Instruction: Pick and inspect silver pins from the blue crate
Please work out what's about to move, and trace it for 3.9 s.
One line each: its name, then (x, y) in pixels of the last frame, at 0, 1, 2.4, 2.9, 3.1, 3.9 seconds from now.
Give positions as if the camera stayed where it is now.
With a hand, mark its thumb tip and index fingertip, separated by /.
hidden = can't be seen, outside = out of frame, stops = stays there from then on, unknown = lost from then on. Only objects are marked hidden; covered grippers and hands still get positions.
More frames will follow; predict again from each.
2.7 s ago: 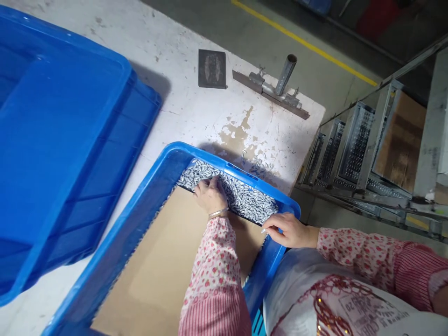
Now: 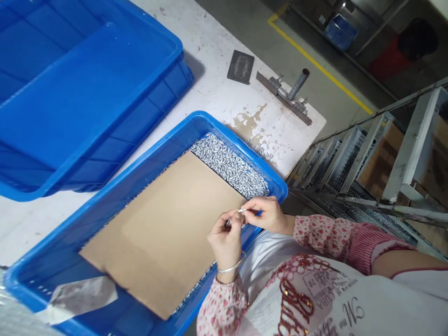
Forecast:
cardboard-backed silver pin sheet: (167, 233) (167, 233) (167, 233) (167, 233) (167, 233) (186, 221)
small silver pin: (242, 211) (241, 212) (240, 212) (251, 195) hidden hidden
left hand: (238, 213)/(239, 212) (238, 214)/(238, 211) (239, 213)/(238, 212) (218, 207)/(228, 193) (253, 209)/(247, 191) (156, 297)/(145, 304)
right hand: (245, 212)/(243, 212) (243, 213)/(244, 213) (242, 213)/(243, 213) (249, 186)/(247, 193) (245, 188)/(243, 196) (249, 155)/(244, 150)

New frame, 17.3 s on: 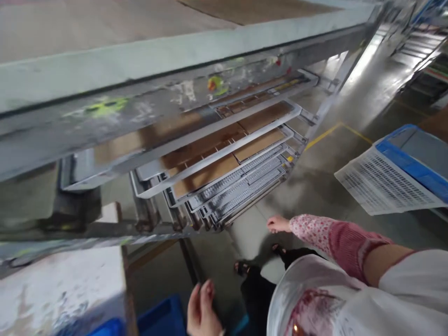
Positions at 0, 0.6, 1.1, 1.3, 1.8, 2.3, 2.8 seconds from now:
cardboard-backed silver pin sheet: (238, 185) (238, 185) (238, 185) (238, 185) (224, 189) (220, 191) (216, 194)
right hand: (267, 228)/(267, 229) (242, 173)/(240, 174) (229, 168)/(230, 168) (229, 169)/(229, 169) (234, 170)/(233, 168) (236, 177)/(236, 176) (231, 185)/(232, 185)

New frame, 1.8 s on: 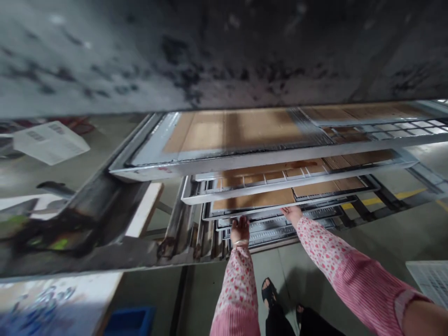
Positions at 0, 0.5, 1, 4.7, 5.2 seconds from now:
cardboard-backed silver pin sheet: (260, 215) (256, 215) (250, 217) hidden hidden
left hand: (234, 220)/(237, 218) (216, 217)/(226, 212) (213, 221)/(221, 213) unknown
right hand: (285, 201)/(285, 197) (285, 211)/(285, 209) (277, 218)/(278, 219) unknown

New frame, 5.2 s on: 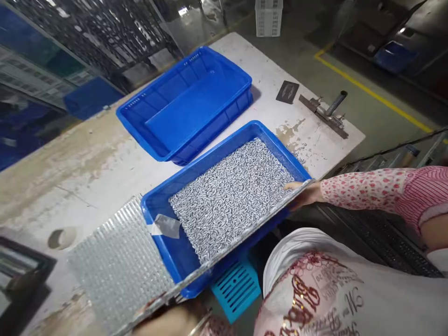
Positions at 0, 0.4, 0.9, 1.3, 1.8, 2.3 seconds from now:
cardboard-backed silver pin sheet: (227, 250) (209, 203) (226, 197) (219, 199) (219, 197) (217, 195)
right hand: (282, 191)/(283, 197) (265, 157)/(259, 161) (256, 165)/(255, 164) (262, 165)/(258, 160) (260, 173)/(258, 168) (271, 190)/(272, 187)

